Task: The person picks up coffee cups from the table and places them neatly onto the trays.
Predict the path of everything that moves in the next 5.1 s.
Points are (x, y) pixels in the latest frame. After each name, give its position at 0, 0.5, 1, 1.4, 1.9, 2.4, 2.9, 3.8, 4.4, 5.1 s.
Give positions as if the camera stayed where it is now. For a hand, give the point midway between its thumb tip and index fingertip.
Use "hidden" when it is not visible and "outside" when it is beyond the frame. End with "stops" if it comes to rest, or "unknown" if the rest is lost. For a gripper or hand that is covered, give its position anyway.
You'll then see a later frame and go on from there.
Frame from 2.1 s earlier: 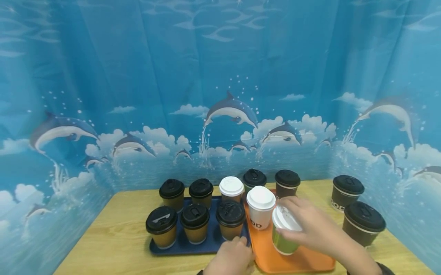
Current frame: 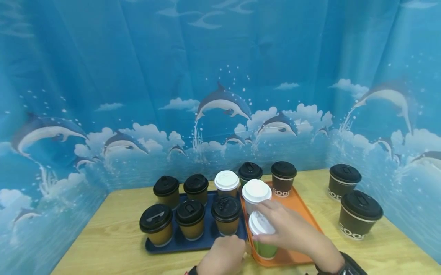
dark brown lettered cup with black lid: (359, 215) (359, 215) (359, 215) (359, 215) (360, 215) (338, 202) (303, 192) (295, 196) stops
left hand: (239, 263) (242, 264) (244, 263) (244, 263) (246, 262) stops
right hand: (250, 224) (250, 222) (314, 174) (349, 191) (348, 199) (327, 187) (296, 179) (289, 183) (290, 186) (291, 187)

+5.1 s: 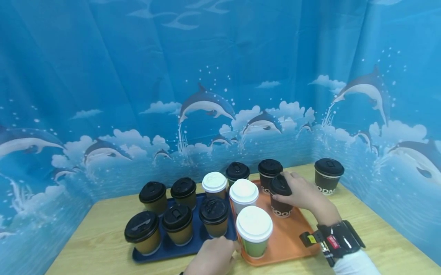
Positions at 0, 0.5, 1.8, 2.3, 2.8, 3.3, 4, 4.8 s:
dark brown lettered cup with black lid: (327, 177) (327, 177) (326, 177) (325, 178) (325, 178) (326, 180) (324, 200) (306, 220)
right hand: (277, 185) (277, 183) (326, 173) (325, 177) (325, 177) (329, 173) (318, 186) (297, 209)

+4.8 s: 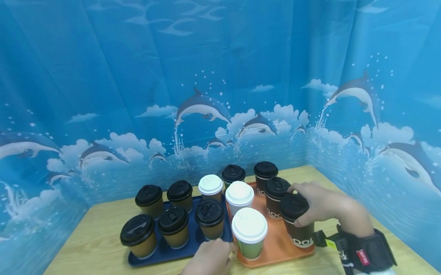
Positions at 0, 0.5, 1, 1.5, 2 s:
dark brown lettered cup with black lid: (298, 220) (291, 225) (290, 224) (290, 224) hidden

